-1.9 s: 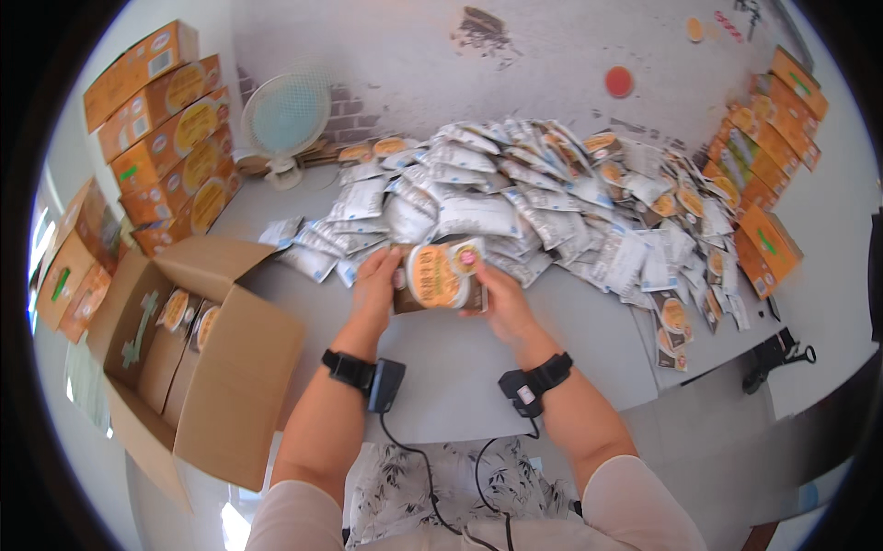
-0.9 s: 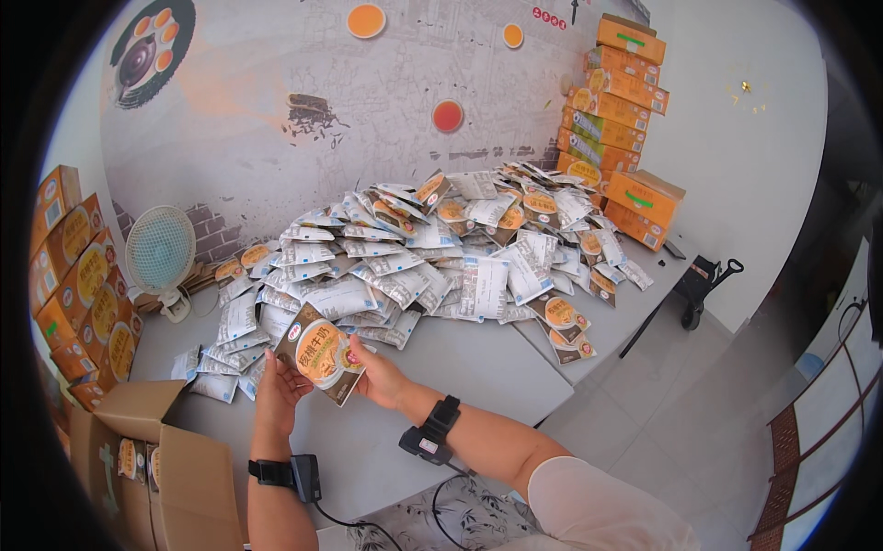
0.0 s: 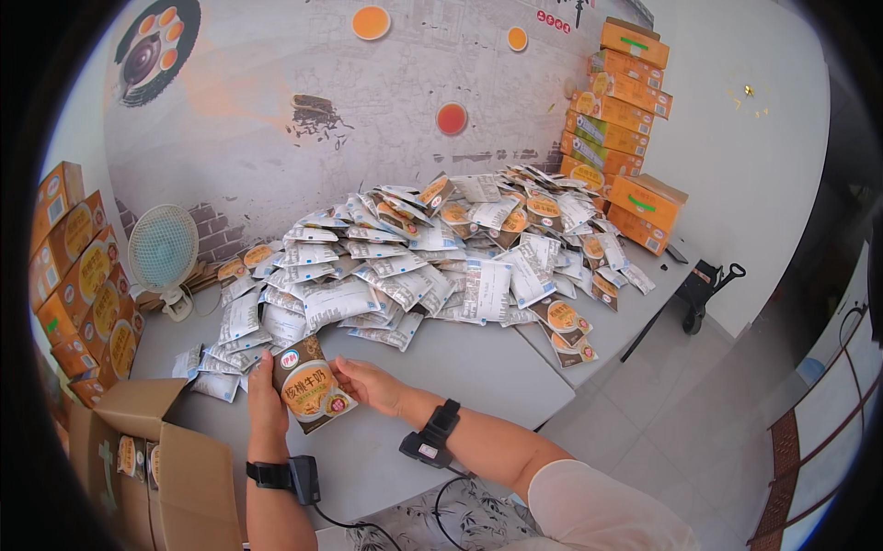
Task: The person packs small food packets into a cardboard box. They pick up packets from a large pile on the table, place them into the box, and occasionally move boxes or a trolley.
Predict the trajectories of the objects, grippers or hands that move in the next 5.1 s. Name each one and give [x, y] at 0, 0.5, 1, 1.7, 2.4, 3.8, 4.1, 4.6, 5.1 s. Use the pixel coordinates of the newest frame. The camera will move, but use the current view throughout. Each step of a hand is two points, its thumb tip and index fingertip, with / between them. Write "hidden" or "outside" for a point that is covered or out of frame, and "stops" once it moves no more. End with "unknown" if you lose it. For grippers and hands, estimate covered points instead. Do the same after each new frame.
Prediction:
brown and orange walnut milk packet: [312, 386] [329, 393] [333, 385] [336, 391] stops
left hand: [264, 352]/[285, 357] [294, 361]/[311, 382] [299, 363]/[315, 375] [314, 372]/[316, 377] [327, 379]/[326, 380] [311, 383]/[299, 386] [308, 385]/[296, 389] [313, 384]/[308, 381] [335, 388]/[329, 382]
right hand: [339, 356]/[317, 372] [342, 355]/[326, 365] [346, 354]/[325, 353] [340, 366]/[331, 363] [335, 375]/[332, 369] [338, 370]/[340, 358] [341, 364]/[346, 358] [342, 360]/[343, 357] [335, 382]/[329, 367]

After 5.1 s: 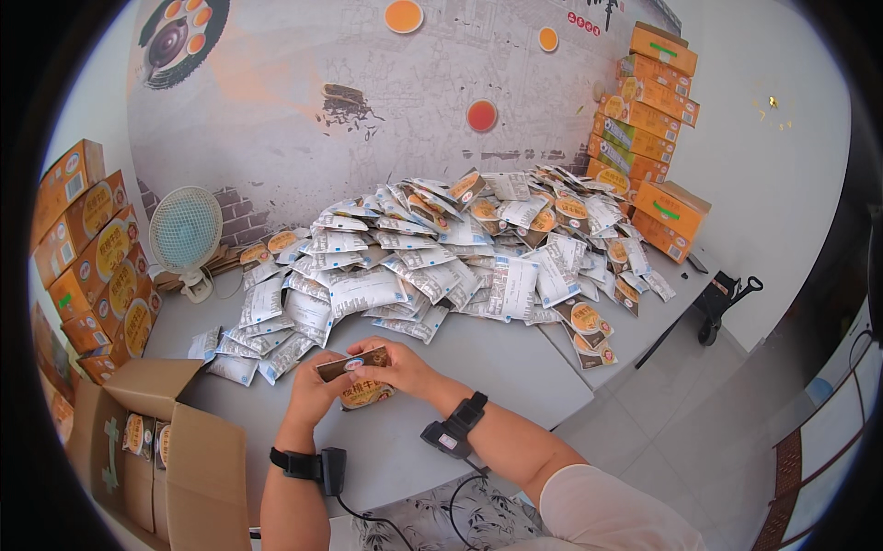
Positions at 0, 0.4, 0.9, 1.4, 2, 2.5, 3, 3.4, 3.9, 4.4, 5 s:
brown and orange walnut milk packet: [362, 379] [362, 379] [359, 376] [354, 367] [354, 365] [354, 357] [350, 353] [340, 351] [338, 349] [337, 343] [335, 341]
left hand: [357, 376]/[351, 370] [346, 382]/[340, 376] [330, 374]/[320, 374] [328, 365]/[318, 366] [332, 370]/[325, 360] [356, 384]/[348, 363] [354, 375]/[348, 360] [342, 362]/[343, 355] [335, 355]/[337, 344] [338, 351]/[337, 339] [334, 350]/[332, 335]
right hand: [359, 371]/[353, 355] [368, 374]/[359, 353] [377, 358]/[375, 351] [378, 350]/[383, 345] [377, 351]/[377, 341] [369, 374]/[365, 357] [365, 365]/[366, 357] [364, 362]/[364, 358] [365, 359]/[362, 353] [361, 359]/[370, 378] [360, 362]/[367, 376]

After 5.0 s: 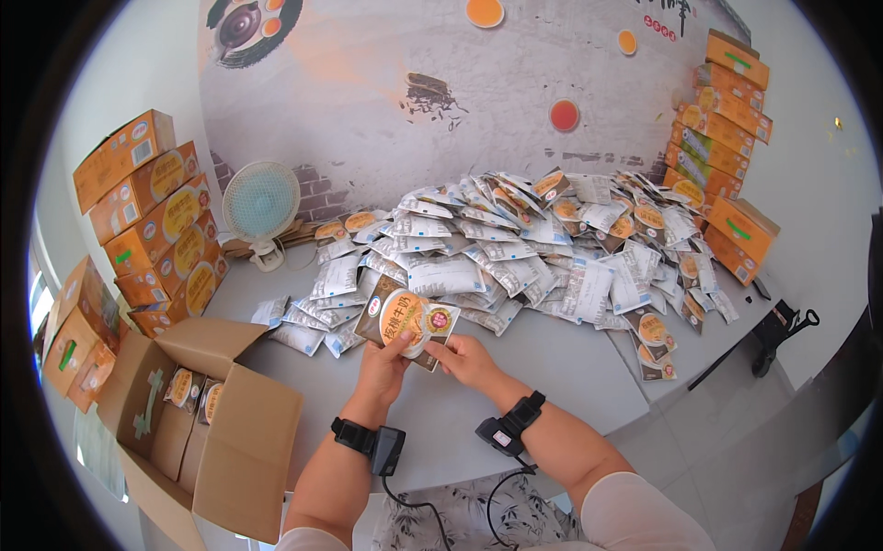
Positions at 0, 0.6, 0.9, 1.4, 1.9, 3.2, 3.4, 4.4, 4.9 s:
brown and orange walnut milk packet: [407, 322] [377, 319] [370, 323] [379, 318] [385, 318] [191, 436] [194, 442] [197, 450] [198, 454]
left hand: [406, 331]/[404, 316] [368, 322]/[373, 309] [363, 325]/[370, 311] [372, 324]/[378, 308] [383, 322]/[385, 306] [182, 427]/[184, 430] [187, 436]/[191, 438] [303, 333]/[307, 329] [404, 331]/[426, 333]
right hand: [430, 346]/[434, 360] [368, 531]/[380, 523] [376, 511]/[383, 510] [398, 504]/[396, 508] [437, 504]/[415, 500] [532, 436]/[502, 432] [506, 439]/[486, 436] [611, 236]/[598, 220] [431, 306]/[424, 273]

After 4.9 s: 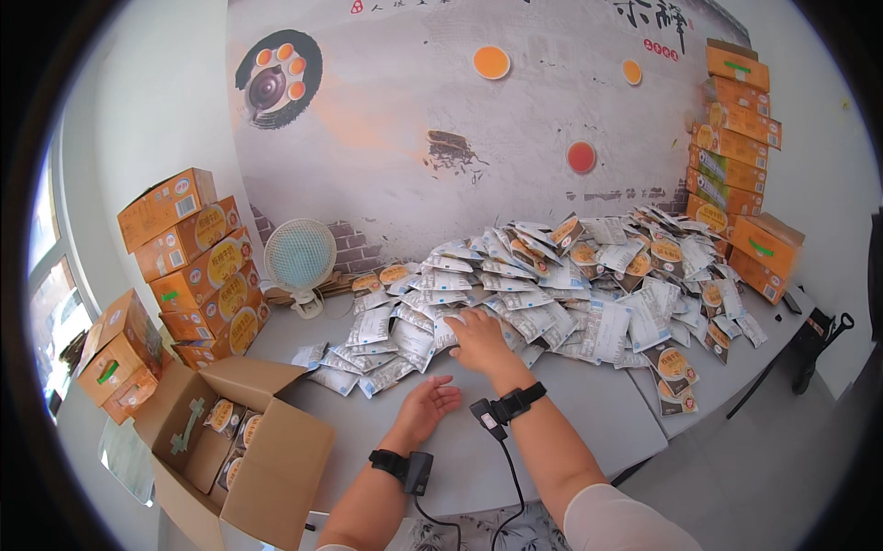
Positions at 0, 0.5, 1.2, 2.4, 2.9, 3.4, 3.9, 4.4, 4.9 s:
brown and orange walnut milk packet: [458, 329] [469, 325] [457, 385] [455, 389] [456, 389] [461, 392] [454, 403] [444, 401] [444, 402]
left hand: [430, 374]/[451, 376] [436, 371]/[459, 374] [429, 369]/[449, 369] [447, 383]/[444, 374] [455, 387]/[449, 374] [465, 396]/[452, 378] [425, 372]/[435, 373] [421, 372]/[432, 378] [437, 381]/[436, 382]
right hand: [456, 351]/[449, 322] [472, 333]/[459, 312] [456, 371]/[451, 368] [453, 376]/[458, 368] [456, 374]/[460, 366] [488, 354]/[473, 363] [472, 366]/[461, 379] [454, 376]/[452, 378] [448, 384]/[449, 380]

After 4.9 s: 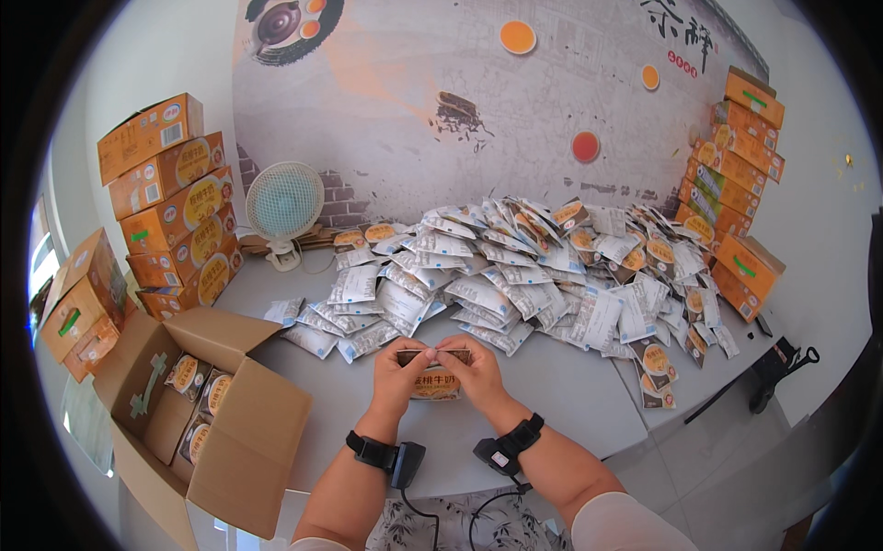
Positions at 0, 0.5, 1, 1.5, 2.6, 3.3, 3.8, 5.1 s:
brown and orange walnut milk packet: [435, 375] [435, 374] [435, 370] [439, 366] [416, 355] [429, 344] [347, 290] [190, 400]
left hand: [431, 352]/[429, 352] [429, 352]/[425, 355] [416, 343]/[411, 349] [412, 341]/[412, 348] [420, 356]/[416, 347] [424, 341]/[424, 335] [348, 280]/[345, 273] [174, 401]/[171, 396]
right hand: [441, 356]/[441, 352] [443, 355]/[442, 352] [452, 347]/[456, 345] [463, 337]/[460, 340] [436, 369]/[435, 350] [458, 352]/[460, 328] [466, 329]/[456, 319] [463, 343]/[455, 335]

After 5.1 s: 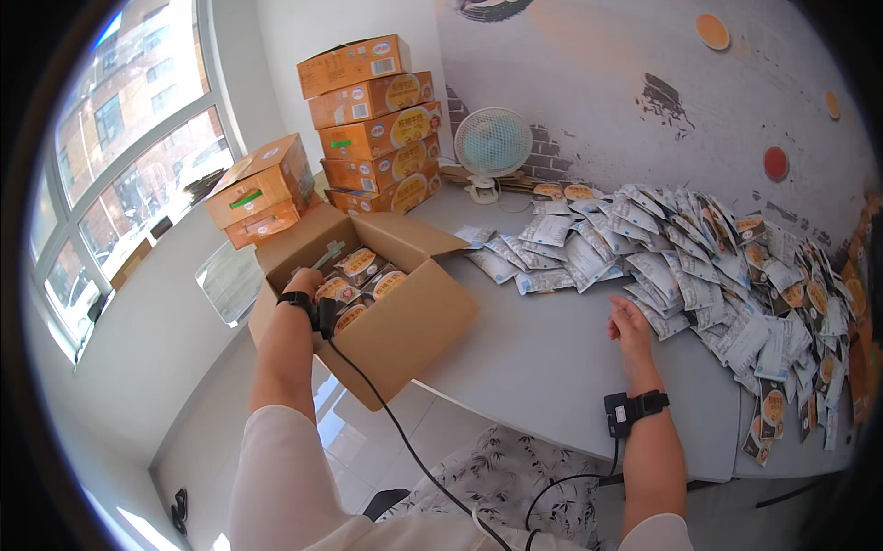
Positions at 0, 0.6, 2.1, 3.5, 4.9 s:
brown and orange walnut milk packet: [545, 281] [545, 281] [556, 305] [580, 296] [585, 279]
left hand: [319, 289]/[317, 285] [530, 246]/[525, 239] [552, 254]/[551, 251] [536, 254]/[534, 250] [545, 264]/[558, 265]
right hand: [615, 309]/[610, 300] [611, 303]/[608, 297] [613, 296]/[599, 293] [608, 302]/[586, 306] [585, 313]/[577, 332]

